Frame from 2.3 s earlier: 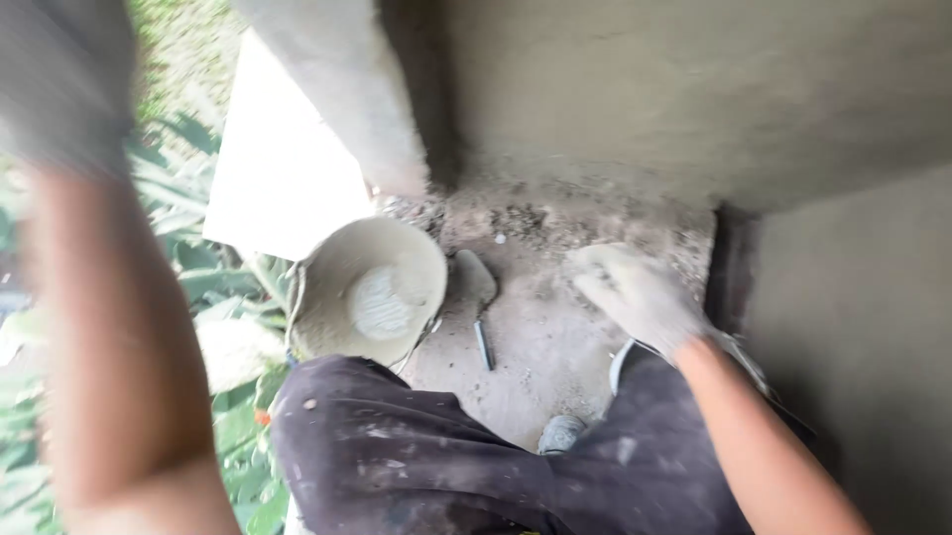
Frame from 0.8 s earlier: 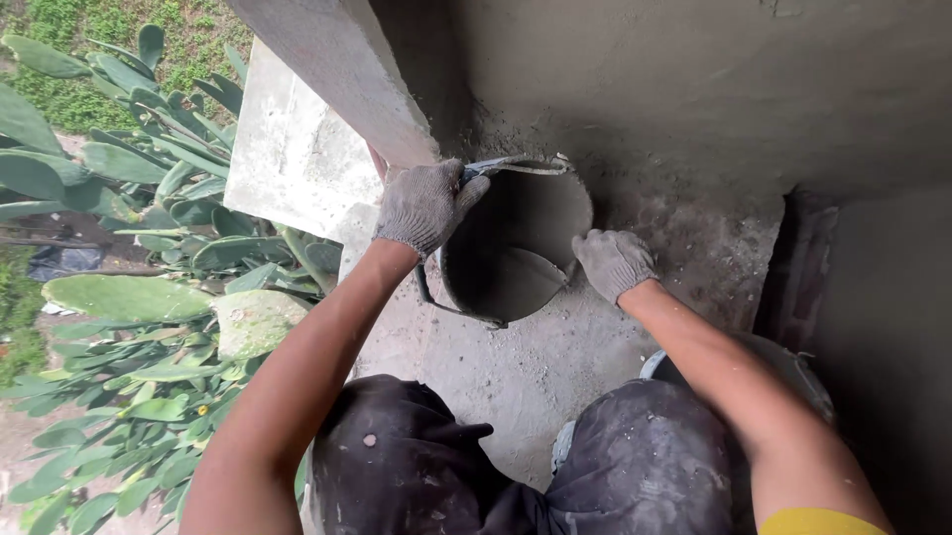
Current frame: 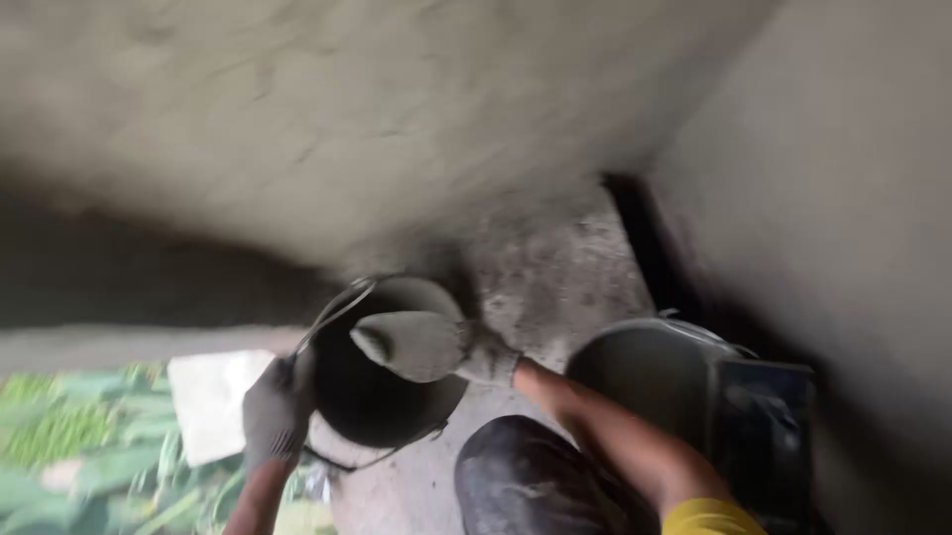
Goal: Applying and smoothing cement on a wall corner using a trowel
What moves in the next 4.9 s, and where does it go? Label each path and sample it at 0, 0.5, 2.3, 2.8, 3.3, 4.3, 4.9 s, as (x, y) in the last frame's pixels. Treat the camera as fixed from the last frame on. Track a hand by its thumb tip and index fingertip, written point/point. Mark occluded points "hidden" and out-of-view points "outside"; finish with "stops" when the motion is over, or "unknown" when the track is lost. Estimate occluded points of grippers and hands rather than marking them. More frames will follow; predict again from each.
pointed trowel with blue handle: (416, 345) (540, 229) (606, 148) (628, 146) (607, 158) (434, 380) (432, 385)
small cement bucket with wire handle: (387, 361) (408, 364) hidden hidden (411, 359) (369, 379) (358, 386)
right hand: (437, 341)/(423, 333) (555, 271)/(537, 280) (583, 173)/(581, 169) (609, 165)/(594, 167) (582, 173)/(578, 177) (472, 392)/(483, 396) (450, 370)/(457, 343)

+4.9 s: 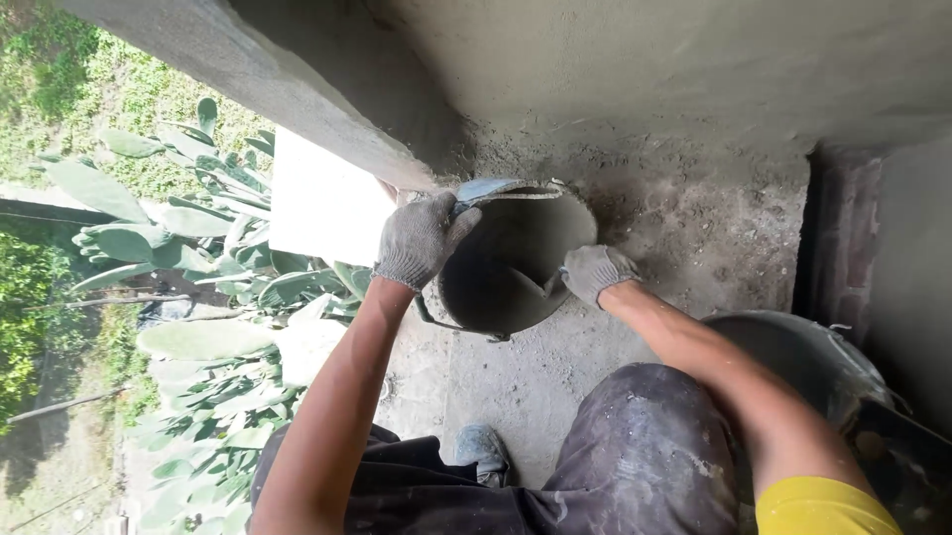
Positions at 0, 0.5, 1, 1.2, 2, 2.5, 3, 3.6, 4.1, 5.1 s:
pointed trowel with blue handle: (533, 288) (514, 290) (676, 173) (783, 172) (843, 176) (828, 160) (844, 151) (857, 166) (887, 145) outside
small cement bucket with wire handle: (510, 259) (526, 249) (552, 250) (546, 256) (551, 258) (548, 254) (551, 258) (541, 264) (556, 263) (542, 254)
left hand: (478, 216)/(452, 220) (496, 196)/(466, 203) (501, 196)/(463, 239) (500, 201)/(467, 238) (492, 219)/(472, 259) (485, 225)/(472, 256) (484, 237)/(476, 244) (481, 236)/(469, 250) (486, 243)/(486, 248) (473, 236)/(484, 221)
right hand: (562, 284)/(577, 261) (545, 333)/(560, 334) (651, 202)/(644, 227) (746, 188)/(727, 198) (781, 185)/(759, 205) (774, 184)/(764, 196) (798, 206)/(791, 198) (790, 183)/(789, 186) (813, 179)/(813, 174) outside

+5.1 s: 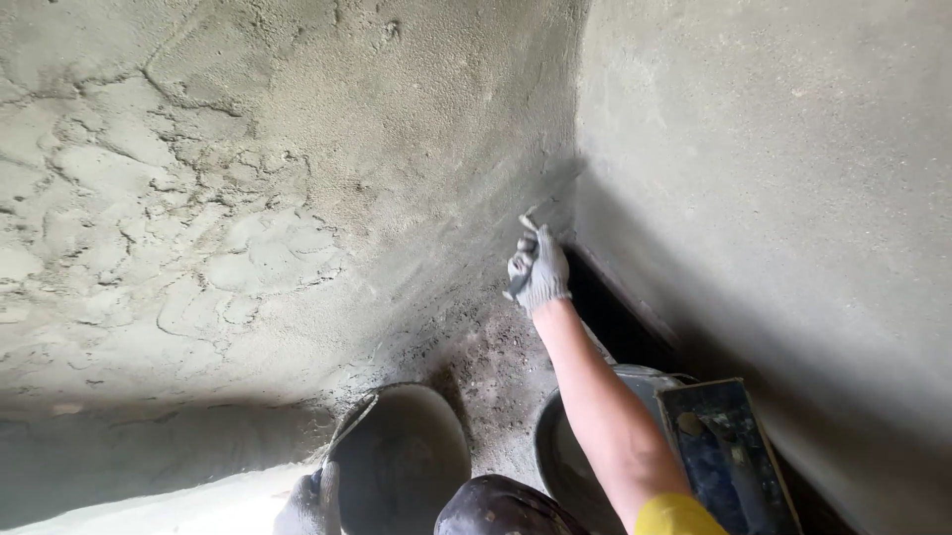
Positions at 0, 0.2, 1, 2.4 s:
pointed trowel with blue handle: (538, 205) (504, 193) (414, 474) (414, 448)
small cement bucket with wire handle: (399, 461) (390, 465) (362, 490) (375, 475)
left hand: (333, 492)/(333, 475) (321, 467)/(319, 504) (304, 474)/(297, 497) (311, 454)/(302, 480)
right hand: (535, 222)/(521, 225) (487, 232)/(474, 229) (443, 455)/(479, 453) (444, 455)/(446, 464)

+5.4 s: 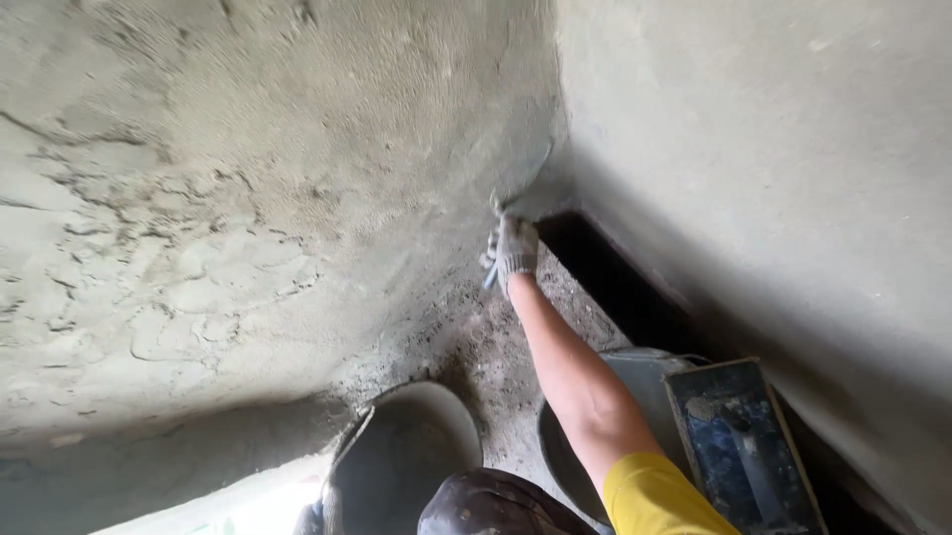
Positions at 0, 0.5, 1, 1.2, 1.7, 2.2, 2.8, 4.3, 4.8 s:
pointed trowel with blue handle: (519, 178) (523, 179) (391, 227) (378, 417) (424, 463) (443, 472) (420, 488) (380, 211) (459, 172)
small cement bucket with wire handle: hidden hidden (407, 454) (393, 472) (369, 494) (372, 491) (374, 472) (403, 465) (407, 465)
right hand: (505, 213)/(494, 231) (506, 213)/(501, 222) (408, 271)/(407, 310) (412, 430)/(438, 431) (448, 446)/(480, 443) (442, 452)/(472, 430) (450, 485)/(466, 505) (398, 265)/(357, 263) (450, 212)/(439, 223)

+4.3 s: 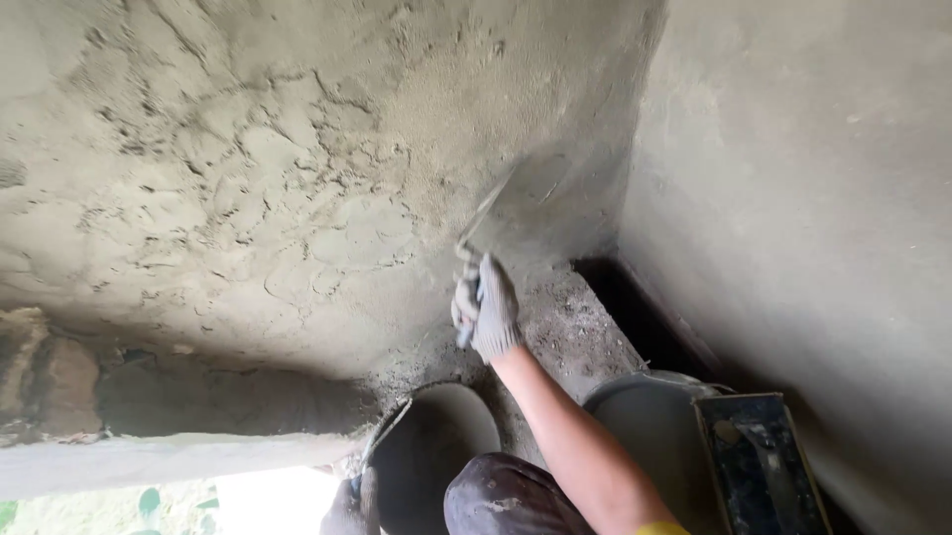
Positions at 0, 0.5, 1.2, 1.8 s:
pointed trowel with blue handle: (485, 210) (542, 196) (524, 194) (426, 408)
small cement bucket with wire handle: (431, 453) (432, 456) (430, 450) (404, 482)
left hand: (372, 472)/(369, 495) (375, 475)/(363, 466) (373, 462)/(367, 484) (351, 445)/(335, 460)
right hand: (489, 255)/(455, 248) (527, 227)/(516, 235) (505, 231)/(492, 236) (448, 450)/(451, 452)

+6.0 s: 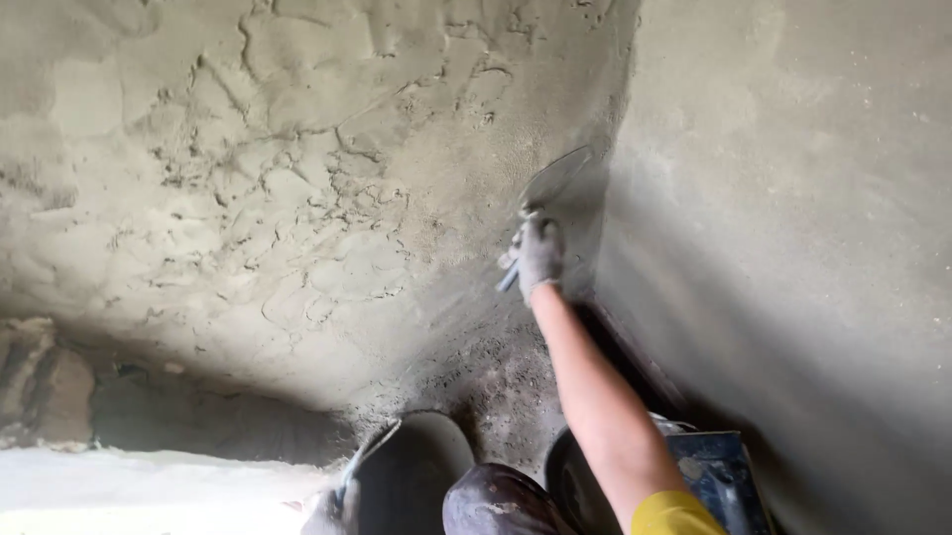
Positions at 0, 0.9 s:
pointed trowel with blue handle: (552, 183) (431, 473)
small cement bucket with wire handle: (409, 474) (395, 500)
left hand: (355, 484)/(349, 508) (342, 465)/(334, 489)
right hand: (535, 215)/(521, 231) (469, 469)/(492, 478)

